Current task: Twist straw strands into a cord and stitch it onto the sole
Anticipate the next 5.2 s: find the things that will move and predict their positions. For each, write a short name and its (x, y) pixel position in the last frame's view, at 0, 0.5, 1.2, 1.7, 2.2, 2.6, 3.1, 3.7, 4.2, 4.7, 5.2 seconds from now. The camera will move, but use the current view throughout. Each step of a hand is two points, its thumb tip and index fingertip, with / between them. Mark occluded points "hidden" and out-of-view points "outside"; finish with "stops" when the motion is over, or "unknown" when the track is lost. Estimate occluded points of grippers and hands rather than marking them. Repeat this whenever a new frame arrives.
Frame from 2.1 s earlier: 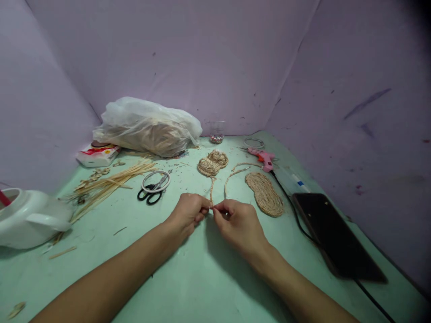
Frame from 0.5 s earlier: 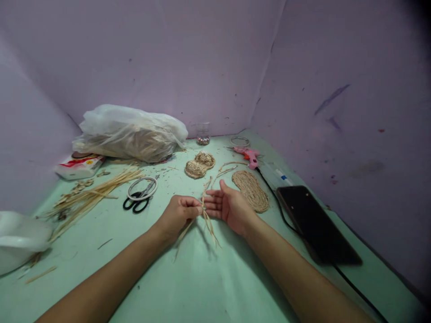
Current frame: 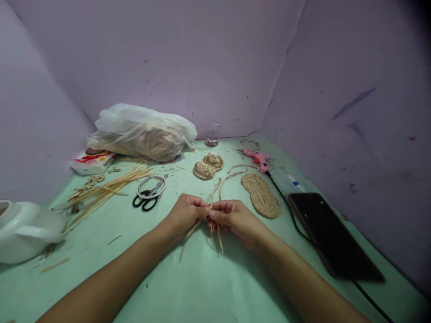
twisted straw cord with loose ends: (211, 199) (211, 199) (213, 197) (216, 195) (208, 198) (206, 201) (208, 200) (204, 198) (224, 211) (218, 199) (213, 195)
left hand: (214, 214)/(212, 216) (213, 213)/(213, 215) (208, 211)/(209, 216) (219, 231)/(221, 229) (207, 216)/(209, 219) (205, 216)/(205, 219) (206, 215)/(208, 216) (203, 210)/(201, 210) (220, 225)/(216, 231) (220, 215)/(215, 221) (209, 211)/(207, 215)
right hand: (206, 212)/(207, 217) (209, 211)/(210, 218) (212, 207)/(213, 211) (213, 205)/(216, 207) (206, 210)/(209, 214) (205, 212)/(209, 215) (212, 212)/(213, 219) (204, 223)/(201, 230) (223, 191)/(221, 195) (226, 183)/(216, 197) (206, 209)/(209, 214)

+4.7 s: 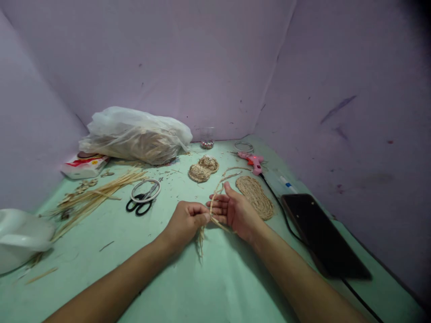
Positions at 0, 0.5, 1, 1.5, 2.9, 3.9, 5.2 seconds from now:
twisted straw cord with loose ends: (212, 202) (207, 198) (212, 195) (205, 197) (201, 199) (207, 195) (207, 195)
left hand: (214, 218)/(209, 225) (204, 215)/(201, 219) (201, 215)/(204, 222) (201, 209)/(205, 209) (200, 215)/(199, 216) (204, 218)/(203, 219) (200, 210)/(200, 219)
right hand: (220, 186)/(211, 200) (201, 212)/(203, 217) (206, 206)/(210, 209) (203, 209)/(207, 215) (205, 218)/(203, 224) (202, 213)/(202, 223) (202, 211)/(205, 217)

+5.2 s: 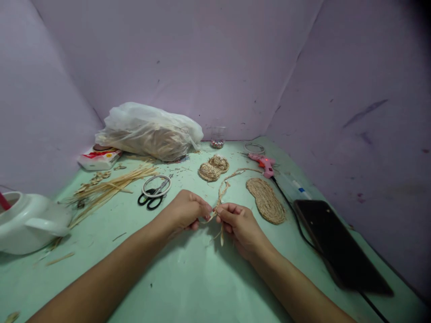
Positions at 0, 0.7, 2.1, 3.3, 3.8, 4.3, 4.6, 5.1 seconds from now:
left hand: (213, 208)/(212, 217) (213, 212)/(214, 215) (209, 210)/(208, 212) (212, 216)/(214, 219) (216, 229)/(220, 222) (218, 216)/(221, 214) (212, 220)/(211, 219) (213, 213)/(210, 218)
right hand: (214, 209)/(218, 215) (213, 211)/(214, 217) (214, 218)/(208, 221) (216, 210)/(219, 214) (217, 209)/(221, 211) (214, 210)/(217, 214) (211, 215)/(215, 218) (213, 214)/(216, 217)

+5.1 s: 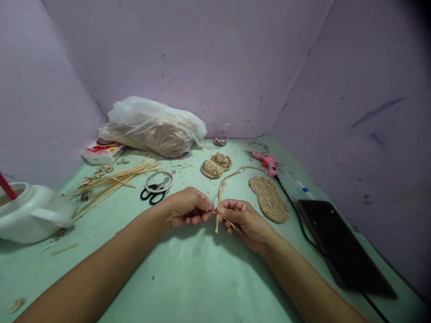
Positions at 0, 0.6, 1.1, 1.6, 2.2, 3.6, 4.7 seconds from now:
left hand: (216, 210)/(213, 215) (211, 217)/(220, 210) (216, 213)/(214, 213) (219, 213)/(216, 213) (213, 211)/(212, 209) (220, 210)/(211, 212) (222, 212)/(222, 218)

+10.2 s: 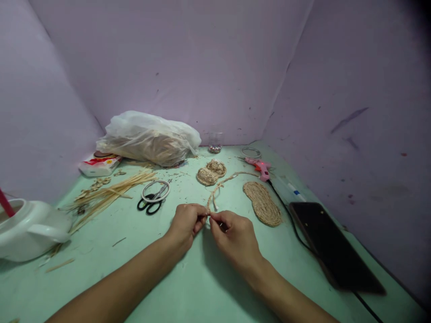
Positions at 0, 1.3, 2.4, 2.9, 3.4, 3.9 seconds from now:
twisted straw cord with loose ends: (210, 198) (272, 285) (224, 257) (213, 221) (221, 194) (219, 193)
left hand: (208, 212)/(206, 216) outside (204, 297)/(206, 304) (198, 236)/(199, 241) (212, 200)/(212, 203) (208, 203)/(209, 205)
right hand: (213, 220)/(206, 221) (238, 192)/(237, 195) (231, 194)/(230, 202) (242, 181)/(241, 185) (231, 174)/(236, 171) (238, 164)/(236, 165)

